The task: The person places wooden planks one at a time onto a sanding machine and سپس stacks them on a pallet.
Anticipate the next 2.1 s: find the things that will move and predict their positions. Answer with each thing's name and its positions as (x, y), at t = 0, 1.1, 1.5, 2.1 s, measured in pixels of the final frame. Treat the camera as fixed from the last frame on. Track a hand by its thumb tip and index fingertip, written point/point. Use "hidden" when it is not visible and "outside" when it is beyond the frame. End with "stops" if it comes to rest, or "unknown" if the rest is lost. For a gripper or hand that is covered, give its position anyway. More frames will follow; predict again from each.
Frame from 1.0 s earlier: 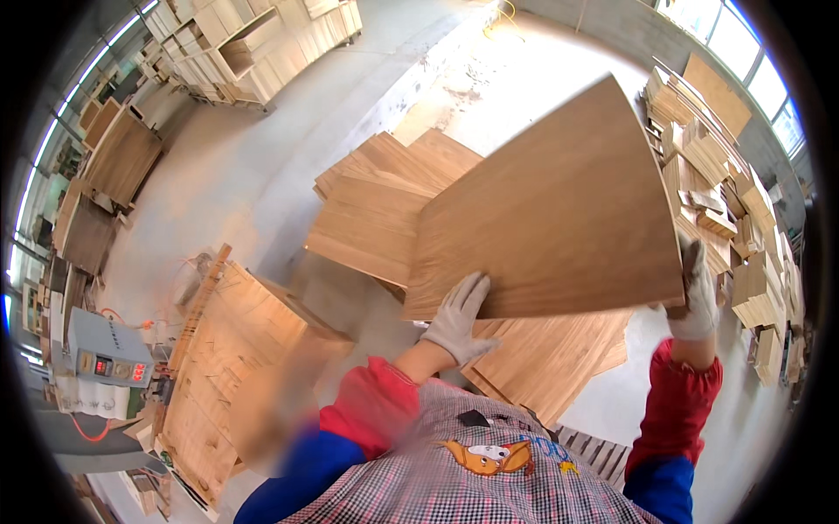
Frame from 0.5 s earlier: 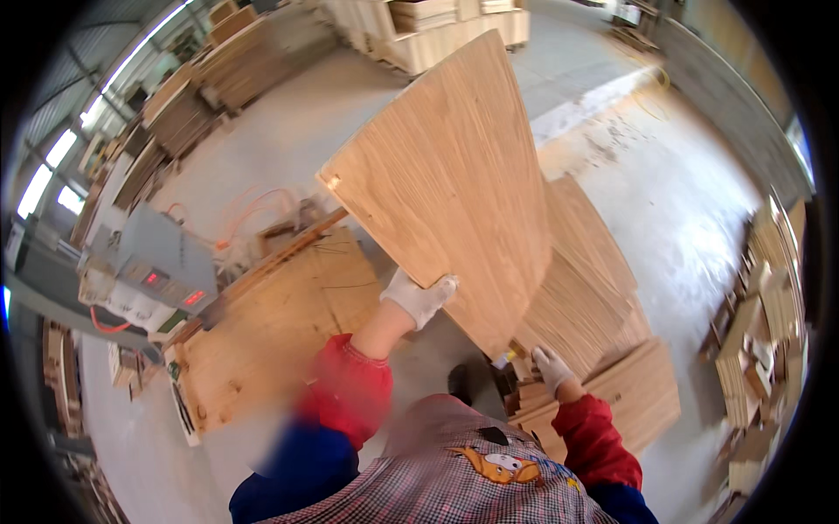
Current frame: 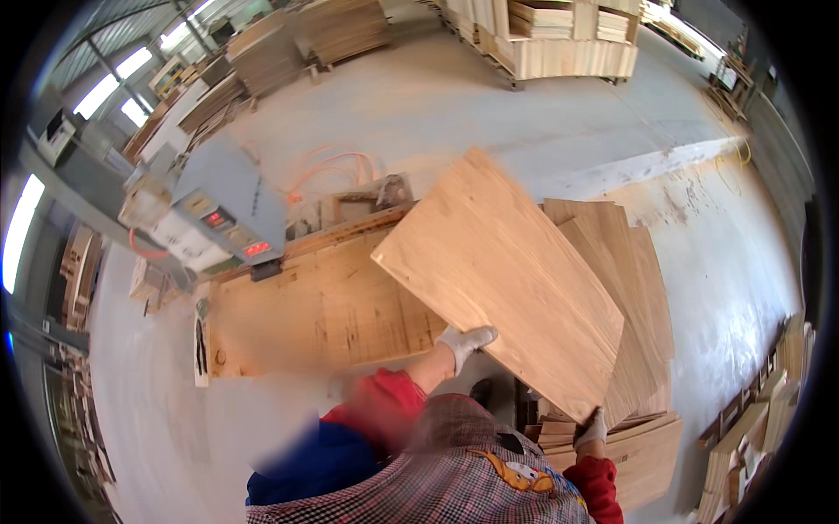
large wooden panel: (505, 278) (345, 344) (326, 325) (324, 309)
left hand: (490, 332)/(488, 326) (317, 402)/(323, 402) (268, 392)/(272, 392) (257, 375)/(262, 381)
right hand: (603, 405)/(594, 404) (507, 377)/(514, 371) (477, 385)/(503, 356) (455, 354)/(474, 316)

